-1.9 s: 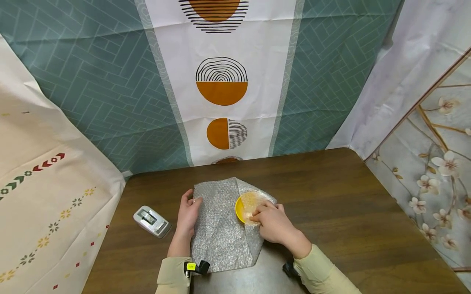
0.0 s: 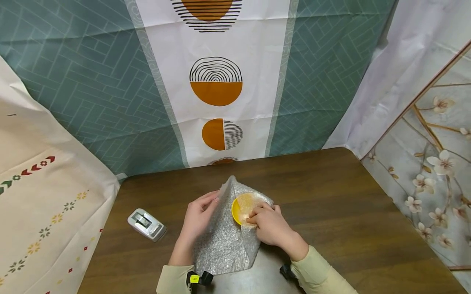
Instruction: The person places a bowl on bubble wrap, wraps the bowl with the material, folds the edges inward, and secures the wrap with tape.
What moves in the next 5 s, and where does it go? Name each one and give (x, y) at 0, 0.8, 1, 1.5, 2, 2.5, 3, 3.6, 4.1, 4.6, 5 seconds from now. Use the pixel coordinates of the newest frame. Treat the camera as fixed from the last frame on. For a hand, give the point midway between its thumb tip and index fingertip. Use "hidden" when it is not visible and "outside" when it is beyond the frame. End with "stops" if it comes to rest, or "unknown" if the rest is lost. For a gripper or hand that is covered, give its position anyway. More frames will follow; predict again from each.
bubble wrap sheet: (230, 227) (236, 226) (237, 226) (239, 226) (239, 226) (240, 227) (241, 227) (241, 227) (242, 227) (238, 226) (236, 226)
left hand: (218, 197) (237, 208) (239, 209) (241, 211) (238, 217) (240, 220) (241, 221) (241, 222) (241, 221) (236, 213) (234, 214)
right hand: (252, 223) (249, 222) (249, 222) (250, 222) (252, 223) (255, 219) (250, 213) (247, 221) stops

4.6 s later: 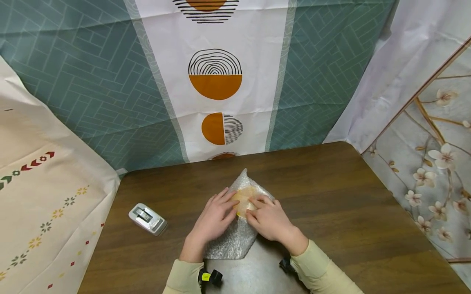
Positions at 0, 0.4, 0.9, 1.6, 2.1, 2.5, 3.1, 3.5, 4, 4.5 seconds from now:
left hand: (236, 207) (234, 209) (217, 195) (205, 202) (205, 205) (204, 208) (203, 218) (199, 225) (199, 221) (203, 221)

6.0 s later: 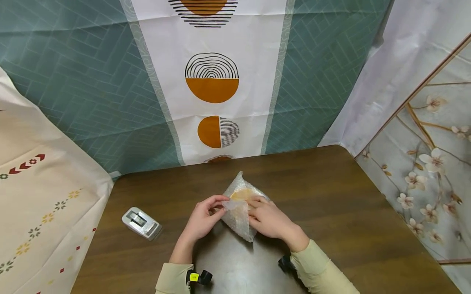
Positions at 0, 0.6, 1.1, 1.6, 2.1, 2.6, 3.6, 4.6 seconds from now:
left hand: (226, 206) (232, 207) (234, 211) (236, 212) (238, 214) (239, 216) unknown
right hand: (244, 217) (247, 211) (252, 204) (250, 207) (251, 202) (244, 214) (242, 222) (241, 223)

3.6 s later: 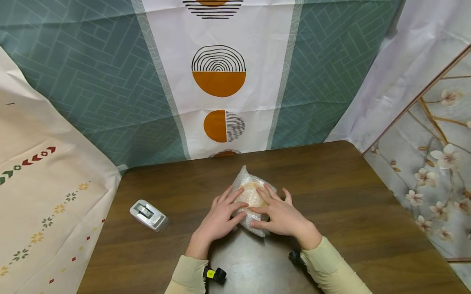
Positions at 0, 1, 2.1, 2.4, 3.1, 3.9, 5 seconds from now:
gray tape dispenser: (149, 215) (149, 215) (148, 215) (148, 216) (164, 205) (168, 205) (168, 204)

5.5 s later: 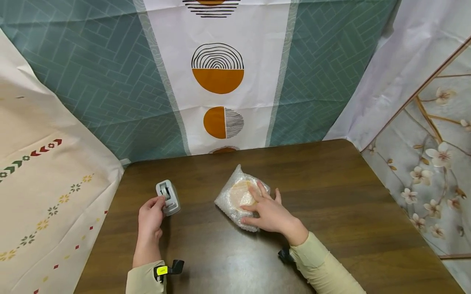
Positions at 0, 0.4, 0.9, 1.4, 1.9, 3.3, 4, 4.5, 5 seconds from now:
left hand: (161, 198) (164, 206) (166, 213) (170, 214) (166, 211) (168, 211) stops

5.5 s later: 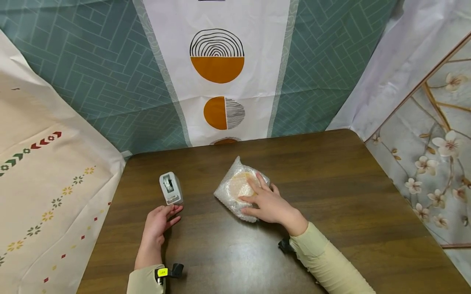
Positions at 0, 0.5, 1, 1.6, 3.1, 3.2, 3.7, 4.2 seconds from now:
left hand: (172, 207) (173, 211) (221, 199) (240, 191) (240, 193) (239, 192) (238, 191) (235, 181)

